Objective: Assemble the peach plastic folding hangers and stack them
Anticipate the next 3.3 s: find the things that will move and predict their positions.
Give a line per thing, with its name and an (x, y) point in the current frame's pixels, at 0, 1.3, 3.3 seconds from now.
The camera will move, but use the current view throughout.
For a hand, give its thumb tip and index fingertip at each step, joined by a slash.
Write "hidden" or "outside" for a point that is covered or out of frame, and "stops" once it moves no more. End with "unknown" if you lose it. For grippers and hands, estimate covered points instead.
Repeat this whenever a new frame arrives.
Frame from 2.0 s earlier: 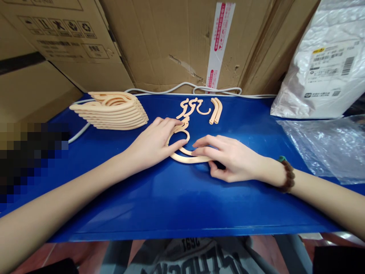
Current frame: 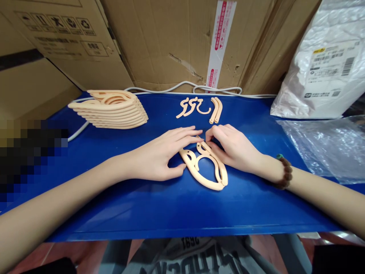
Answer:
peach folding hanger: (205, 164) (194, 132) (107, 95)
left hand: (185, 164)/(205, 142) (192, 149)/(195, 113) (100, 102)/(99, 84)
right hand: (209, 142)/(210, 144) (211, 127)/(222, 138) (208, 134)/(206, 138)

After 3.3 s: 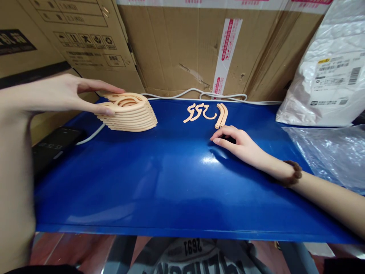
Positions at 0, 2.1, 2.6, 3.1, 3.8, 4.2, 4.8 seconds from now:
large peach hanger hook: (209, 115) (209, 115) (209, 115) (209, 115) (213, 117) (211, 124) (213, 124)
curved peach hanger arm: (221, 115) (221, 115) (221, 115) (221, 115) (221, 115) (227, 124) (218, 153)
curved peach hanger arm: (226, 115) (226, 115) (226, 115) (226, 115) (226, 115) (231, 122) (223, 152)
right hand: (214, 139)/(212, 143) (214, 141)/(211, 143) (213, 141)/(211, 143) (215, 140)/(212, 143) (219, 148)/(218, 142) (226, 137)/(227, 126) (219, 151)/(224, 149)

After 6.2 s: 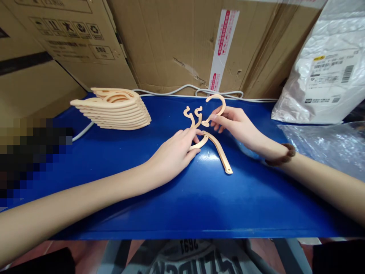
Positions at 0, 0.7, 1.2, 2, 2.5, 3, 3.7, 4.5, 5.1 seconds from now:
large peach hanger hook: (218, 107) (211, 122) (211, 127) (211, 117) (213, 115) (212, 119) (212, 117) (209, 120) (187, 109)
curved peach hanger arm: (198, 145) (190, 138) (189, 141) (187, 141) (188, 137) (183, 139) (175, 135) (174, 141) (176, 148)
curved peach hanger arm: (220, 150) (220, 150) (220, 150) (220, 150) (220, 150) (220, 150) (220, 150) (220, 150) (220, 138)
left hand: (198, 148)/(203, 137) (193, 142)/(196, 137) (196, 146)/(194, 137) (197, 143)/(191, 134) (195, 139)/(191, 136) (197, 140)/(198, 136) (193, 141)/(195, 133) (196, 141)/(195, 138) (195, 129)/(190, 134)
right hand: (209, 117)/(210, 120) (211, 124)/(211, 108) (212, 126)/(203, 114) (210, 123)/(208, 121) (212, 123)/(209, 119) (210, 127)/(206, 128) (208, 126)/(206, 129) (207, 129)/(208, 121) (217, 137)/(213, 137)

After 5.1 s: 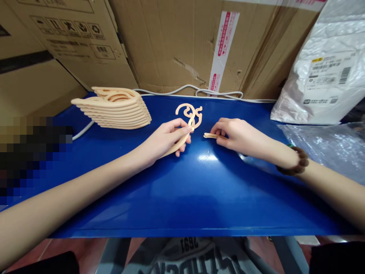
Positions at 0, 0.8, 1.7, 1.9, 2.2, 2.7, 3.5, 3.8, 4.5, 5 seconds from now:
large peach hanger hook: (187, 109) (192, 117) (196, 123) (196, 123) (198, 125) (199, 125) (201, 123) stops
curved peach hanger arm: (176, 147) (177, 150) (175, 153) (175, 152) (176, 152) (177, 155) (178, 153) (178, 153) (181, 152) (181, 152)
left hand: (195, 128)/(191, 133) (196, 135)/(197, 132) (197, 136)/(202, 135) (198, 136)/(202, 134) (197, 137)/(201, 137) (199, 141)/(200, 141) (197, 141)/(199, 141) (199, 142)/(199, 140) (197, 139)/(201, 143) (198, 140)/(201, 145)
right hand: (217, 137)/(213, 136) (204, 140)/(207, 139) (202, 145)/(209, 145) (202, 145)/(208, 145) (202, 146)/(208, 146) (201, 149)/(205, 144) (201, 149)/(209, 148) (201, 148)/(210, 148) (201, 147)/(212, 148) (201, 147)/(213, 149)

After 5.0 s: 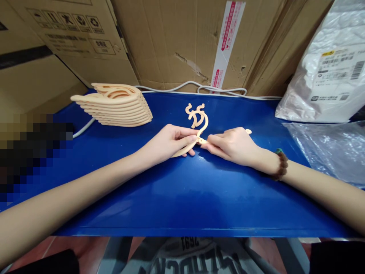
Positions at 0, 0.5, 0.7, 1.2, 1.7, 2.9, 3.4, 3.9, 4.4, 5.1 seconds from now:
large peach hanger hook: (204, 120) (208, 124) (211, 124) (208, 125) (202, 125) (205, 132) (214, 130) (218, 128) stops
curved peach hanger arm: (183, 151) (184, 151) (175, 149) (172, 146) (172, 146) (206, 155) (214, 148) (217, 148) stops
curved peach hanger arm: (224, 142) (224, 142) (223, 141) (217, 138) (210, 125) (212, 130) (217, 124) (220, 121) stops
small peach S-shaped clip: (190, 113) (190, 113) (190, 113) (190, 113) (190, 113) (190, 113) (190, 113) (190, 113) (186, 113) (173, 119)
small peach S-shaped clip: (201, 113) (201, 113) (201, 113) (201, 113) (201, 113) (201, 113) (201, 113) (201, 113) (201, 113) (185, 121)
left hand: (201, 139)/(203, 144) (203, 143)/(208, 141) (203, 148)/(207, 143) (197, 144)/(198, 141) (200, 144)/(201, 137) (206, 159)/(208, 151) (203, 149)/(207, 145) (205, 150)/(208, 128) (204, 152)/(204, 126) (193, 136)/(188, 130)
right hand: (203, 146)/(216, 148) (203, 148)/(215, 149) (203, 149)/(209, 146) (206, 145)/(209, 122) (207, 137)/(205, 124) (208, 132)/(211, 127) (219, 124)/(214, 124) (223, 123)/(218, 123) stops

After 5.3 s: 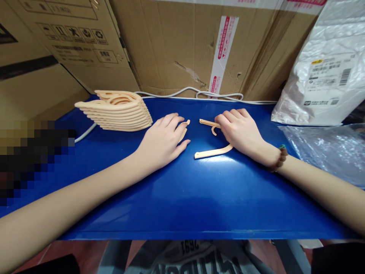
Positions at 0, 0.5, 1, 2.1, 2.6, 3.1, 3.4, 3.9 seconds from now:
large peach hanger hook: (214, 130) (213, 130) (222, 128) (214, 123) (215, 121) (206, 128) (206, 128) (214, 129)
curved peach hanger arm: (215, 152) (211, 153) (211, 147) (213, 144) (211, 140) (201, 146) (202, 146) (207, 147)
curved peach hanger arm: (217, 125) (216, 125) (224, 125) (219, 117) (220, 114) (211, 120) (210, 120) (218, 119)
small peach S-shaped clip: (185, 126) (191, 140) (195, 138) (191, 140) (192, 134) (183, 142) (183, 141) (188, 142)
left hand: (189, 139)/(187, 123) (195, 148)/(196, 135) (186, 142)/(199, 135) (192, 142)/(193, 138) (191, 137)/(191, 138) (184, 145)/(185, 147) (183, 146)/(185, 146) (188, 144)/(188, 147)
right hand: (220, 123)/(217, 123) (212, 151)/(215, 146) (218, 152)/(219, 153) (205, 148)/(213, 144) (209, 144)/(202, 135) (199, 150)/(198, 146) (200, 151)/(193, 146) (204, 150)/(200, 144)

